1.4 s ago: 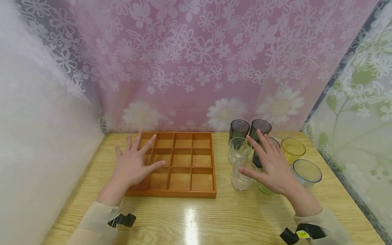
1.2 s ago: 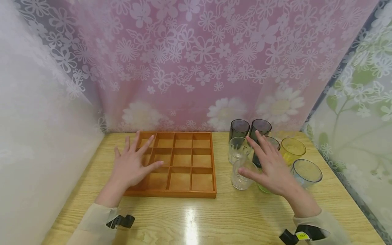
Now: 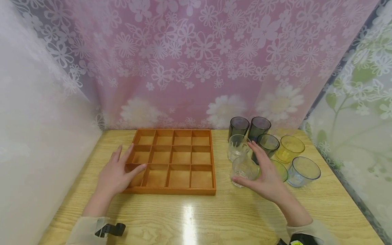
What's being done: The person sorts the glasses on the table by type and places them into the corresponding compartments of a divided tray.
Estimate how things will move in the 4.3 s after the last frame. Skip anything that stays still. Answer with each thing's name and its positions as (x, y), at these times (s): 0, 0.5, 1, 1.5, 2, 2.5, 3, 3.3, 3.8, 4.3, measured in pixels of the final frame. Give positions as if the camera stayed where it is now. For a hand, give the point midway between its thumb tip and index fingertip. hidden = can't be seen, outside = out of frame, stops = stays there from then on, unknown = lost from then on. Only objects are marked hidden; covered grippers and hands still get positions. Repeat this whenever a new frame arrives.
clear patterned glass: (243, 172) (243, 172) (243, 172) (239, 172) (238, 172) (238, 171) (237, 167) (235, 162) (227, 155) (216, 146)
left hand: (143, 154) (137, 155) (133, 156) (131, 160) stops
right hand: (244, 159) (243, 160) (241, 164) (240, 167) (238, 168) (237, 168) (237, 162) (233, 158) (226, 153) (215, 143)

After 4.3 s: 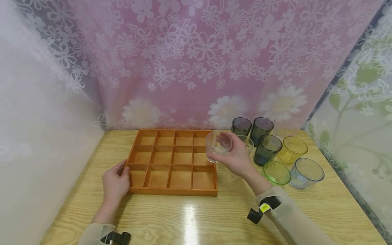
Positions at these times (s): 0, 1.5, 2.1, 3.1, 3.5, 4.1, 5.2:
clear patterned glass: (218, 146) (181, 131) (172, 129) (164, 134) stops
right hand: (217, 144) (182, 124) (173, 123) (167, 129) (167, 132) (171, 130) (191, 128)

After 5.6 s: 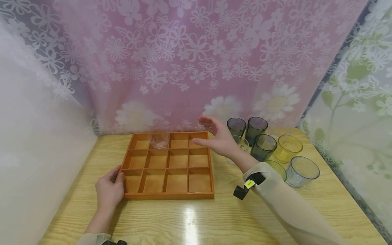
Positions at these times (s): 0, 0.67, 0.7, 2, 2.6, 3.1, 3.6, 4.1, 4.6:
green glass: (274, 172) (274, 172) (274, 172) (274, 172) (274, 172) (274, 172) (271, 176) (268, 173) (252, 159)
right hand: (201, 128) (236, 133) (237, 133) (273, 155) (275, 164) (272, 170) (269, 173) (265, 170) (248, 158)

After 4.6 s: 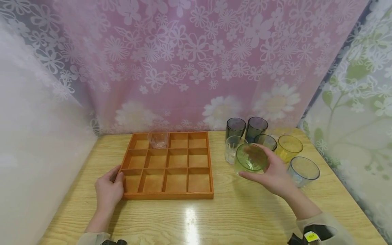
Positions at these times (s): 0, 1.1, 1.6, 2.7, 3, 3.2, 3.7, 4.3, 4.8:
green glass: (251, 159) (207, 146) (187, 145) (158, 149) (156, 149) (155, 151) (154, 154) stops
right hand: (248, 159) (205, 145) (185, 145) (158, 149) (156, 150) (155, 151) (156, 154) (158, 153) (165, 152)

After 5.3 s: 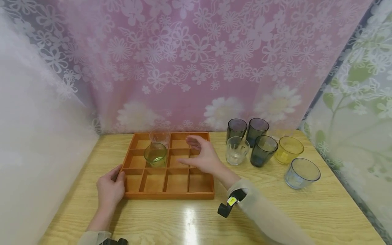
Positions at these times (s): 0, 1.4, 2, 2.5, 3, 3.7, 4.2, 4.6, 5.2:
light blue glass: (302, 174) (302, 174) (302, 174) (302, 174) (302, 174) (302, 174) (303, 171) (293, 164) (268, 154)
right hand: (186, 148) (267, 141) (295, 147) (306, 154) (305, 161) (301, 168) (301, 166) (292, 160) (266, 154)

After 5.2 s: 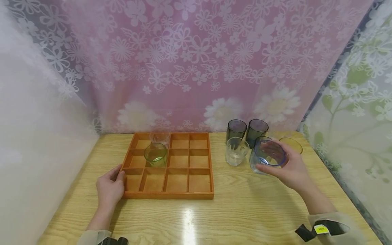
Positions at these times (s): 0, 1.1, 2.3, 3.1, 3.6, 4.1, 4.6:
light blue glass: (268, 154) (210, 151) (178, 150) (178, 153) stops
right hand: (265, 155) (209, 149) (178, 148) (178, 152) (180, 152) (185, 150) (201, 147)

